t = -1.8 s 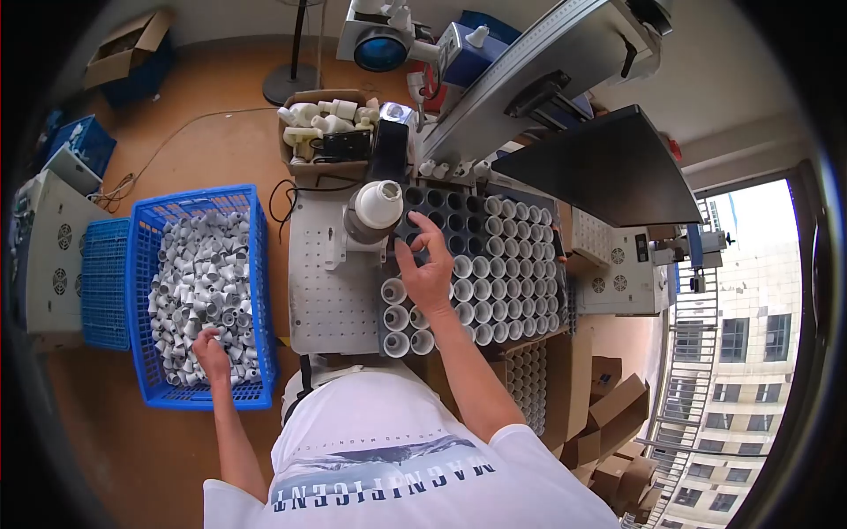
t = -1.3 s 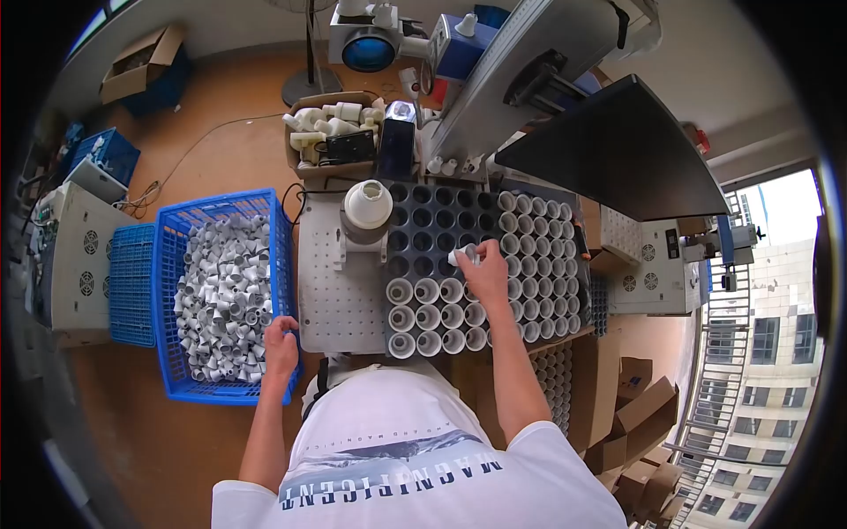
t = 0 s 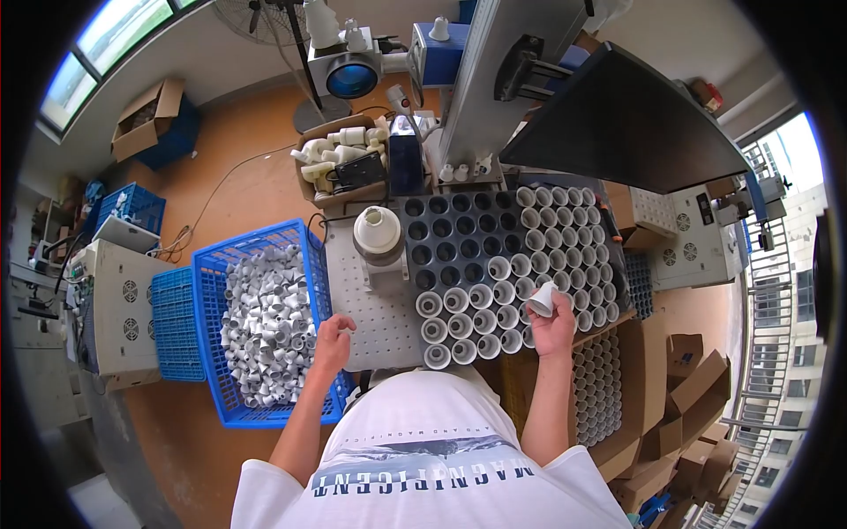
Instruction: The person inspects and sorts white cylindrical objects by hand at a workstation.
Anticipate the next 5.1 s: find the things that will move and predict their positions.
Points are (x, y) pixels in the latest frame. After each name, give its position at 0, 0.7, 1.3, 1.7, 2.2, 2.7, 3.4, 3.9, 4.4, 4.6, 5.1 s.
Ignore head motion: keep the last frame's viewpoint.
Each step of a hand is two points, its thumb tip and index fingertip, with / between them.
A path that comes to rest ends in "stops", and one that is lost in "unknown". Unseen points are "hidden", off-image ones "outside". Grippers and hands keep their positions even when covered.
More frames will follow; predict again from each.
white plastic lamp cup: (376, 227) (376, 227) (376, 227) (352, 230) hidden hidden hidden hidden hidden hidden hidden
white plastic lamp cup: (543, 300) (533, 298) (537, 301) (423, 231) (372, 224) stops
white plastic lamp cup: (520, 264) (520, 264) (520, 264) (520, 264) (520, 264) (518, 264) (492, 314) (467, 330) (466, 335) (469, 335) (476, 334)
left hand: (340, 336)/(349, 328) (326, 307)/(337, 291) (323, 224)/(341, 197) (334, 228)/(353, 230) (268, 347)/(271, 332) (315, 355)/(322, 344) (341, 352)/(350, 341) (351, 353)/(361, 342) (351, 359)/(360, 349) (354, 354)/(363, 344) (351, 341)/(364, 329)
right hand: (558, 293)/(550, 287) (548, 290)/(541, 286) (553, 295)/(546, 290) (424, 234)/(437, 242) (365, 240)/(390, 243) (516, 276)/(515, 253) (505, 319)/(511, 317) (472, 326)/(489, 334) (474, 331)/(486, 338) (476, 333)/(487, 338) (485, 331)/(494, 336)

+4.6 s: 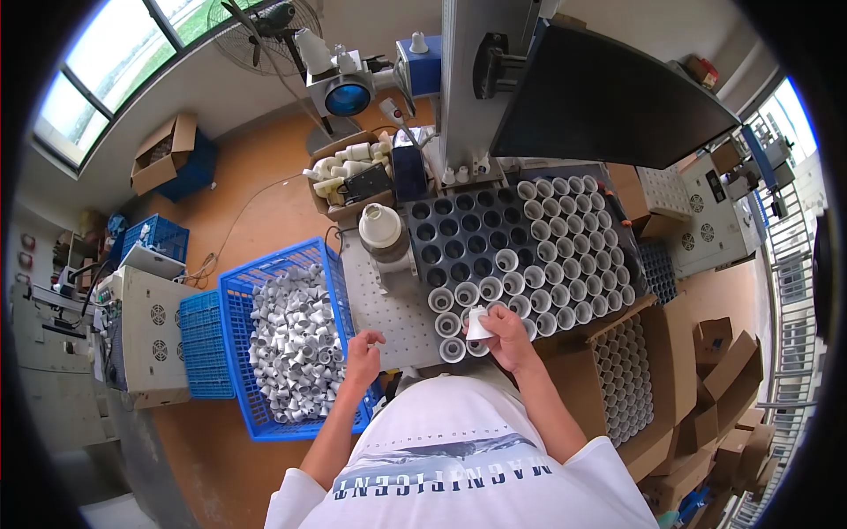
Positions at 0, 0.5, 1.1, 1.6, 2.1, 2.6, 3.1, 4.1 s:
white plastic lamp cup: (479, 324) (486, 321) (456, 259) (377, 222) stops
white plastic lamp cup: (506, 261) (506, 261) (506, 261) (506, 261) (503, 260) (470, 317) (448, 321) (462, 327)
left hand: (370, 350)/(379, 341) (366, 336)/(378, 325) (367, 215)/(384, 218) (256, 344)/(257, 329) (338, 351)/(346, 341) (368, 340)/(379, 329) (365, 342)/(376, 332) (369, 346)/(381, 336)
right hand: (483, 319)/(495, 323) (492, 316)/(501, 321) (455, 258)/(475, 267) (368, 234)/(391, 235) (495, 267)/(508, 244) (479, 306)/(475, 301) (445, 329)/(456, 315) (457, 327)/(475, 327)

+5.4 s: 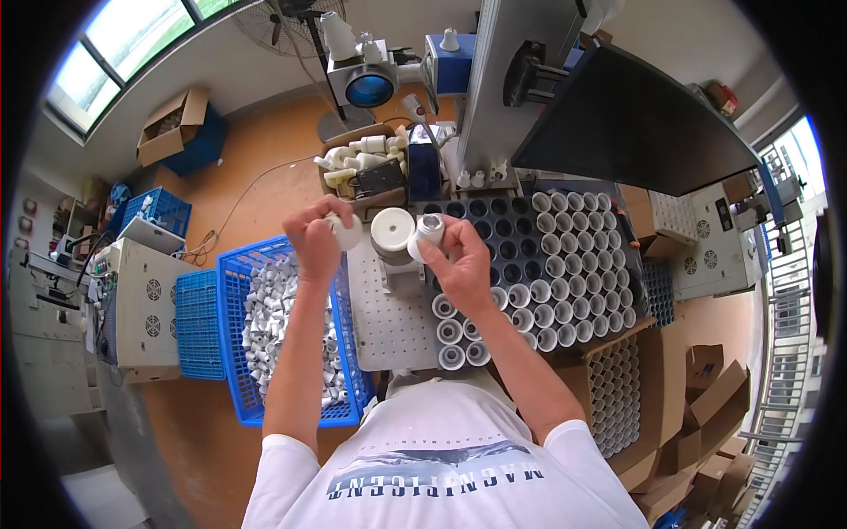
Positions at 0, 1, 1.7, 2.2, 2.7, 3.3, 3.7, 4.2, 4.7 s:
white plastic lamp cup: (425, 237) (392, 227) (392, 227) (392, 227) (392, 227) (392, 227) (392, 227) (392, 227) (270, 281)
white plastic lamp cup: (443, 305) (444, 304) (464, 329) (461, 330) (463, 331) (465, 334) (466, 336) (479, 318) (396, 225)
left hand: (328, 228)/(346, 226) (348, 355)/(356, 343) (399, 361)/(408, 353) (398, 365)/(407, 357) (400, 366)/(409, 359) (402, 369)/(412, 361) (404, 368)/(413, 361) (348, 274)/(357, 247) (253, 281)/(265, 275)
right hand: (423, 243)/(445, 247) (435, 315)/(446, 294) (484, 317)/(471, 318) (477, 318)/(465, 318) (480, 321)/(467, 319) (481, 325)/(470, 323) (482, 327)/(470, 325) (489, 322)/(490, 311) (390, 237)/(413, 234)

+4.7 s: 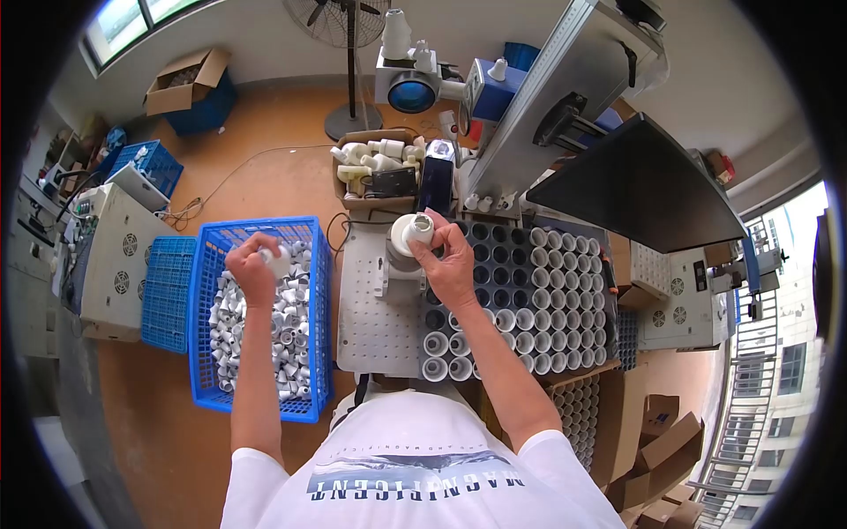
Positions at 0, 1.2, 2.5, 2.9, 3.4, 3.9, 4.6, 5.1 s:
white plastic lamp cup: hidden (470, 329) (452, 347) (453, 346) (450, 344) (467, 321) (410, 230) (410, 232)
left hand: (261, 257)/(274, 254) (384, 365)/(394, 353) (379, 367)/(391, 356) (380, 365)/(392, 356) (377, 363)/(392, 353) (372, 252)/(384, 225) (284, 333)/(291, 318) (337, 351)/(348, 342)
right hand: (412, 243)/(434, 244) (480, 333)/(482, 317) (448, 348)/(465, 351) (448, 348)/(466, 350) (446, 344)/(464, 348) (465, 318)/(482, 326) (406, 242)/(427, 245) (475, 327)/(492, 307)

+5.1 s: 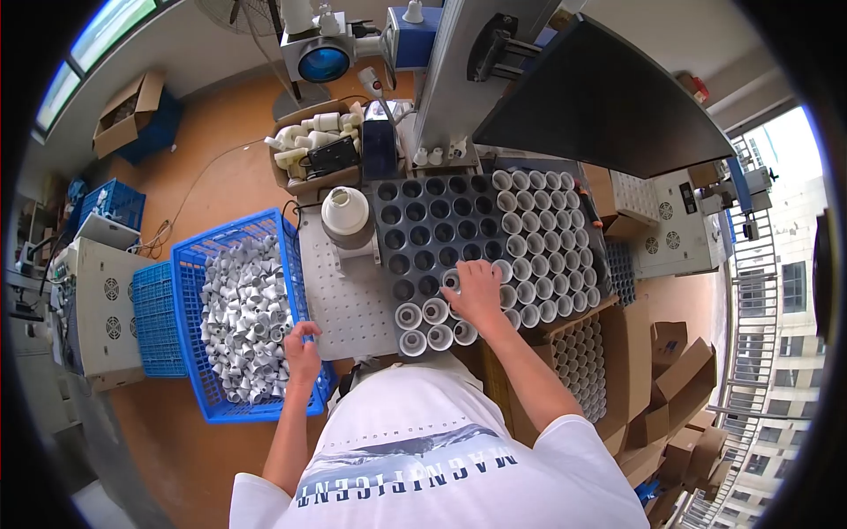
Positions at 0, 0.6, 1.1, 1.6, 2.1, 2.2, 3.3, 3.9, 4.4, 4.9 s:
white plastic lamp cup: (454, 280) (455, 291) (442, 316) (439, 322) (433, 321) (434, 320) (421, 238) (341, 207) stops
white plastic lamp cup: (479, 275) (479, 275) (479, 275) (479, 275) (479, 275) (479, 275) (479, 275) (479, 275) (478, 275) (458, 302)
left hand: (307, 346)/(317, 334) (343, 345)/(356, 335) (345, 348)/(358, 338) (341, 352)/(354, 342) (346, 350)/(358, 341) (346, 350)/(358, 341) (333, 201)/(353, 201) (224, 350)/(227, 337) (299, 353)/(305, 338) (329, 343)/(339, 331)
right hand: (445, 291)/(460, 266) (471, 286)/(461, 274) (449, 312)/(457, 310) (447, 304)/(434, 309) (445, 314)/(434, 311) (446, 313)/(434, 311) (423, 240)/(441, 252) (335, 223)/(361, 226) (474, 289)/(487, 276) (474, 298)/(474, 286)

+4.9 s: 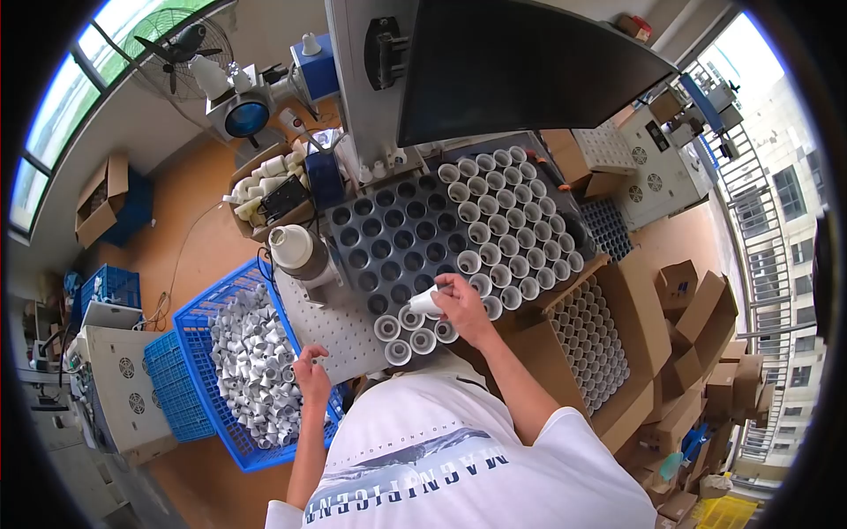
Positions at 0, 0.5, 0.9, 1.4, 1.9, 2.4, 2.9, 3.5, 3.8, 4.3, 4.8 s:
white plastic lamp cup: (290, 245) (290, 245) (290, 245) (290, 245) (290, 245) (290, 245) (226, 286) hidden hidden hidden hidden
white plastic lamp cup: (426, 303) (388, 337) (390, 340) (403, 336) (401, 332) (398, 326) (282, 245) (290, 245) stops
white plastic lamp cup: (468, 262) (468, 262) (468, 262) (468, 262) (468, 262) (468, 262) (468, 262) (468, 262) (467, 262) (461, 266) (425, 305)
left hand: (317, 369)/(324, 356) (315, 367)/(322, 355) (314, 373)/(321, 360) (316, 371)/(323, 359) (312, 367)/(319, 354) (265, 314)/(270, 291) (206, 296)/(218, 285) (291, 400)/(293, 391) (314, 377)/(318, 366) (333, 399)/(337, 389) (317, 418)/(323, 407)
right hand: (435, 295)/(435, 284) (396, 331)/(395, 322) (398, 339)/(401, 326) (402, 350)/(415, 336) (397, 343)/(418, 337) (394, 335)/(415, 334) (279, 257)/(290, 242) (429, 276)/(434, 252) (465, 275)/(463, 251) (462, 262)/(462, 247) (420, 309)/(419, 290)

